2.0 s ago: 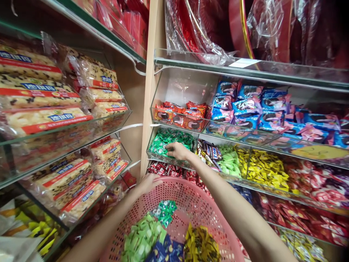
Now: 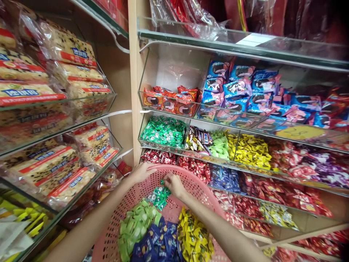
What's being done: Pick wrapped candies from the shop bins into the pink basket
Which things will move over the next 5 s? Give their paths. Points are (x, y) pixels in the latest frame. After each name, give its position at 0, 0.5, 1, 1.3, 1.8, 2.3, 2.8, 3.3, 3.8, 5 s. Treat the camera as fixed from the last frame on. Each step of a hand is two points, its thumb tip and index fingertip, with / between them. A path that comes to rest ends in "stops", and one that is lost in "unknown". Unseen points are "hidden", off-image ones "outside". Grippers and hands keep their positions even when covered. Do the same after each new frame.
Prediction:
pink perforated plastic basket: (162, 221) (164, 222) (166, 214) (164, 213) (162, 214) (160, 216) (159, 218) (160, 223) (161, 224) (165, 207)
green and white wrapped candy: (162, 182) (166, 191) hidden hidden hidden hidden hidden hidden hidden hidden
green and white wrapped candy: hidden hidden hidden hidden hidden hidden (165, 173) (168, 184) (171, 202) (170, 196)
left hand: (157, 169)/(157, 167) (159, 171)/(158, 171) (158, 171)/(159, 167) (154, 171)/(155, 169) (150, 171)/(150, 169) unknown
right hand: (167, 184)/(164, 184) (169, 192)/(167, 189) (169, 170)/(165, 170) (178, 136)/(176, 138) (176, 133)/(173, 132) (170, 137)/(166, 133) (166, 171)/(166, 168) (171, 181)/(169, 180) (174, 198)/(170, 196) (168, 133)/(170, 131)

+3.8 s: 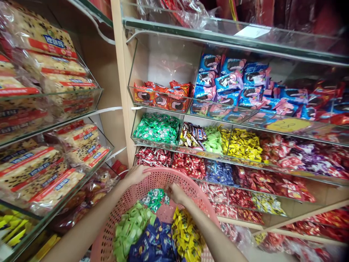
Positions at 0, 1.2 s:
pink perforated plastic basket: (156, 221) (161, 204)
right hand: (170, 194)/(165, 193) (162, 130)/(163, 128)

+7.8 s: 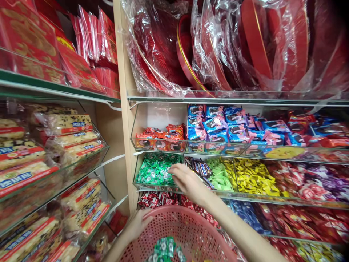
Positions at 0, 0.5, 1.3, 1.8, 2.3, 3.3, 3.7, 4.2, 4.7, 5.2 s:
green and white wrapped candy: hidden hidden (159, 212) (178, 242) hidden hidden hidden hidden hidden hidden
green and white wrapped candy: hidden hidden hidden hidden hidden hidden hidden (163, 215) (169, 224) (174, 234)
right hand: (176, 176)/(167, 173) (167, 177)/(163, 177) (159, 208)/(161, 202) (181, 236)/(177, 234) (184, 237)/(177, 233) (166, 175)/(164, 169) (164, 174)/(159, 166) (163, 219)/(163, 204) (168, 224)/(170, 217) (171, 231)/(174, 229)

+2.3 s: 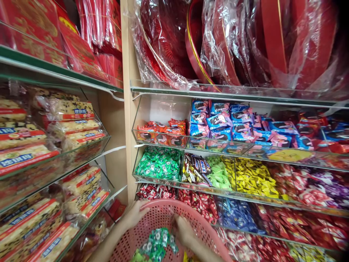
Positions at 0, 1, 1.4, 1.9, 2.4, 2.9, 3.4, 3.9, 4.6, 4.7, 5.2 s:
pink perforated plastic basket: (167, 235) (167, 234) (167, 234) (167, 237) (167, 233) (170, 226) (169, 225) (168, 225) (171, 225) stops
green and white wrapped candy: hidden hidden hidden (160, 206) (165, 215) (169, 224) hidden hidden hidden hidden hidden
right hand: (179, 228)/(173, 224) (165, 169)/(164, 163) (164, 168)/(159, 160) (159, 210)/(160, 196) (164, 215)/(166, 209) (167, 222)/(170, 221) (168, 228)/(168, 228) (167, 188)/(163, 188) (173, 166)/(172, 167) (173, 166)/(173, 167) (171, 164)/(170, 165)

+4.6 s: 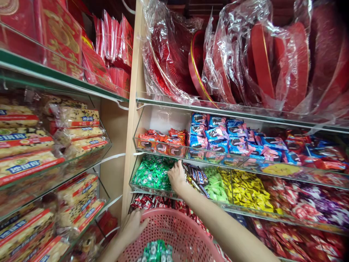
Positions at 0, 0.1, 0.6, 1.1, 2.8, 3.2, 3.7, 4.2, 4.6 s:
pink perforated plastic basket: (166, 242) (166, 242) (165, 244) (165, 244) (164, 250) (165, 249) (164, 239) (164, 237) (164, 240)
green and white wrapped candy: hidden hidden hidden hidden hidden hidden (151, 174) (152, 174) (160, 175)
right hand: (171, 176)/(171, 176) (171, 176)/(171, 176) (170, 174)/(168, 175) (167, 173)/(162, 172) (161, 236)/(161, 232) (154, 178)/(151, 174) (151, 179)/(148, 170) (152, 177)/(148, 170) (155, 176)/(154, 175)

